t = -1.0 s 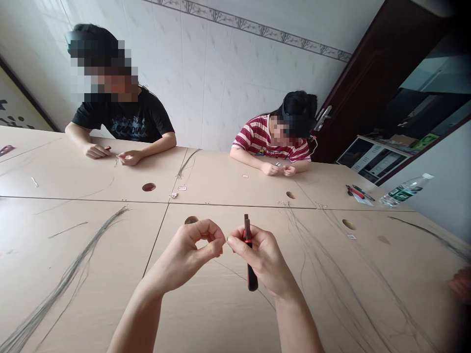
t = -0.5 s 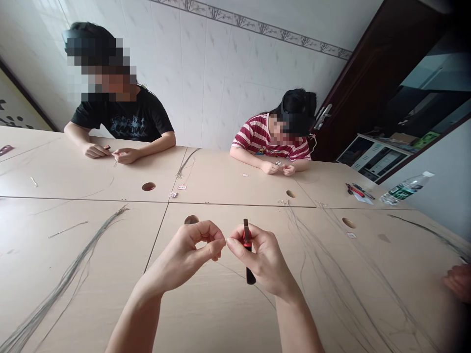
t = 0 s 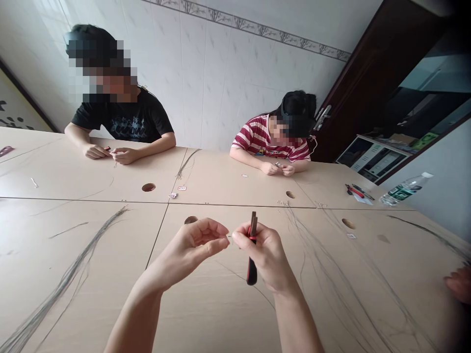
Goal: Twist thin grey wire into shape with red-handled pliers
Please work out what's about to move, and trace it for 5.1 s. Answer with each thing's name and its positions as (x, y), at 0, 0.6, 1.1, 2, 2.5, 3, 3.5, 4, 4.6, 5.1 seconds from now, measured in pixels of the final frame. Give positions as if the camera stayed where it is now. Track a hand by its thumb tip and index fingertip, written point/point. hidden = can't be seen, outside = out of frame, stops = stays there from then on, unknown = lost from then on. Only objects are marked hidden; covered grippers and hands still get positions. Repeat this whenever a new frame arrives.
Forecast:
red and black handled pliers: (252, 246) (254, 249) (255, 250) (255, 251) (254, 251) (253, 251) (255, 250) (258, 252) (254, 256) (254, 256)
thin grey wire piece: (230, 237) (233, 236) (233, 237) (235, 238) (234, 239) (233, 239) (232, 237) (234, 244) (236, 249) (232, 244)
left hand: (227, 240)/(228, 241) (228, 239)/(228, 243) (228, 233)/(226, 246) (227, 240)/(232, 244) (227, 238)/(231, 246) (226, 239)/(227, 247) (223, 238)/(223, 246) (225, 245)/(225, 253) (230, 249)/(234, 257) (226, 243)/(227, 250)

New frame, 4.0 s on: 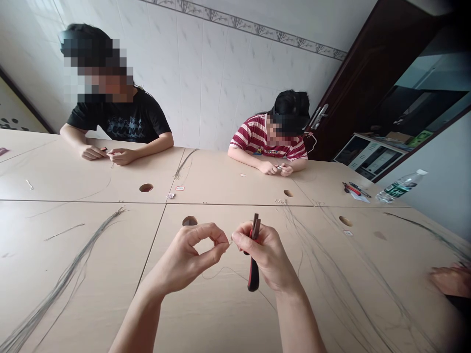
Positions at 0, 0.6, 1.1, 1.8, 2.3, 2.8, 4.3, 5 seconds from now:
thin grey wire piece: (230, 243) (232, 248) (228, 243) (228, 238) (229, 239) (231, 238) (228, 234) (227, 234)
left hand: (221, 244)/(221, 252) (226, 248)/(230, 255) (222, 242)/(223, 249) (220, 238)/(219, 246) (224, 237)/(223, 246) (225, 240)/(226, 243) (220, 234)/(220, 244) (219, 234)/(219, 244)
right hand: (234, 234)/(238, 248) (231, 236)/(238, 249) (232, 236)/(239, 248) (237, 229)/(239, 237) (231, 235)/(236, 248) (236, 234)/(244, 246) (232, 233)/(236, 244) (231, 236)/(236, 248)

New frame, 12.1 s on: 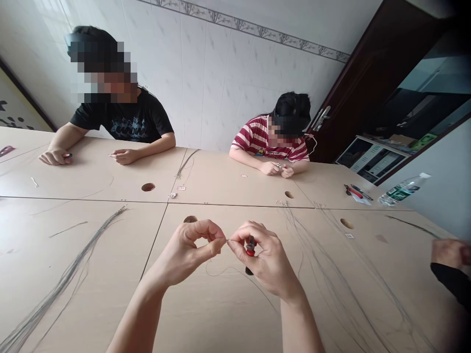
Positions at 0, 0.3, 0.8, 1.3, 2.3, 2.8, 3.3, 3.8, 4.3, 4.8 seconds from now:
red and black handled pliers: (250, 252) (251, 251) (251, 252) (250, 252) (250, 252) (250, 252) (255, 249) (263, 232) (253, 240) (259, 271)
thin grey wire piece: (227, 241) (226, 240) (228, 240) (227, 240) (228, 241) (228, 241) (229, 236) (233, 229) (212, 235) (204, 256)
left hand: (222, 240)/(220, 249) (219, 238)/(219, 247) (221, 240)/(221, 250) (221, 234)/(221, 245) (222, 237)/(223, 248) (222, 235)/(222, 247) (224, 231)/(232, 231) (216, 262)/(222, 291) outside outside
right hand: (232, 243)/(236, 252) (233, 242)/(238, 252) (235, 243)/(239, 253) (234, 243)/(236, 252) (235, 244)/(236, 252) (234, 243)/(236, 252) (239, 238)/(241, 247) (251, 220)/(254, 232) (242, 226)/(245, 240) (246, 253)/(246, 264)

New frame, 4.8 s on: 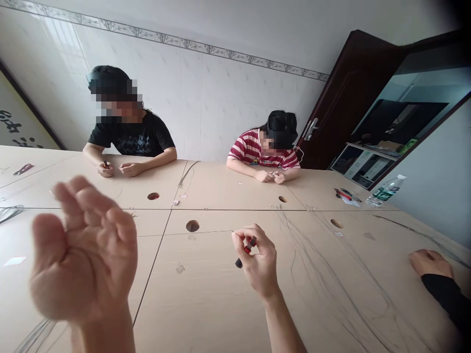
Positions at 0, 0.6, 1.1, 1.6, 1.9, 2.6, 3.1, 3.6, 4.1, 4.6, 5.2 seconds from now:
red and black handled pliers: (247, 248) (274, 256) (255, 233) (248, 238) (242, 245) (253, 249) (254, 248) (253, 243) (252, 243) (253, 243) (250, 245)
thin grey wire piece: (206, 232) (244, 234) (234, 233) (226, 237) (211, 229) (229, 234) (236, 234) (237, 237) (235, 237) (225, 227) (234, 233)
left hand: (42, 224)/(59, 201) (196, 211)/(216, 212) (231, 257)/(245, 305) unknown
right hand: (237, 236)/(237, 244) (258, 240)/(257, 243) (246, 222)/(246, 227) (240, 228)/(238, 233) (233, 237)/(231, 242) (243, 237)/(239, 242) (245, 236)/(243, 242) (244, 233)/(241, 238) (245, 232)/(241, 235) (245, 234)/(241, 239) (240, 235)/(238, 240)

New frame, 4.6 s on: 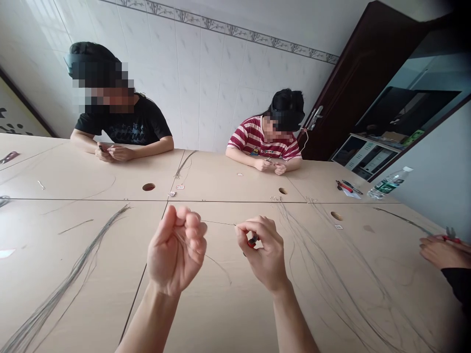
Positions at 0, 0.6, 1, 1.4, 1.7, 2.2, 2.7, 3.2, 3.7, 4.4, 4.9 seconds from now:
red and black handled pliers: (252, 241) (249, 243) (241, 247) (238, 251) (237, 254) (235, 253) (243, 236) (220, 267) (224, 295) (245, 214) (224, 209)
thin grey wire piece: (221, 224) (231, 230) (224, 234) (220, 239) (218, 242) (217, 244) (205, 232) (194, 227) (195, 225) (213, 220) (214, 221)
left hand: (174, 208)/(188, 215) (226, 219)/(235, 223) (220, 237)/(226, 243) (215, 242)/(214, 251) (211, 242)/(210, 252) (209, 243)/(209, 252) (199, 233)/(199, 241) (188, 228)/(188, 235) (191, 226)/(189, 234) (203, 226)/(210, 231) (206, 227)/(210, 237)
right hand: (243, 230)/(239, 237) (238, 232)/(236, 238) (233, 236)/(230, 243) (229, 241)/(226, 249) (225, 244)/(224, 249) (223, 245)/(221, 250) (244, 214)/(238, 214) (226, 250)/(215, 255) (226, 308)/(206, 283) (233, 225)/(236, 222) (217, 216)/(221, 217)

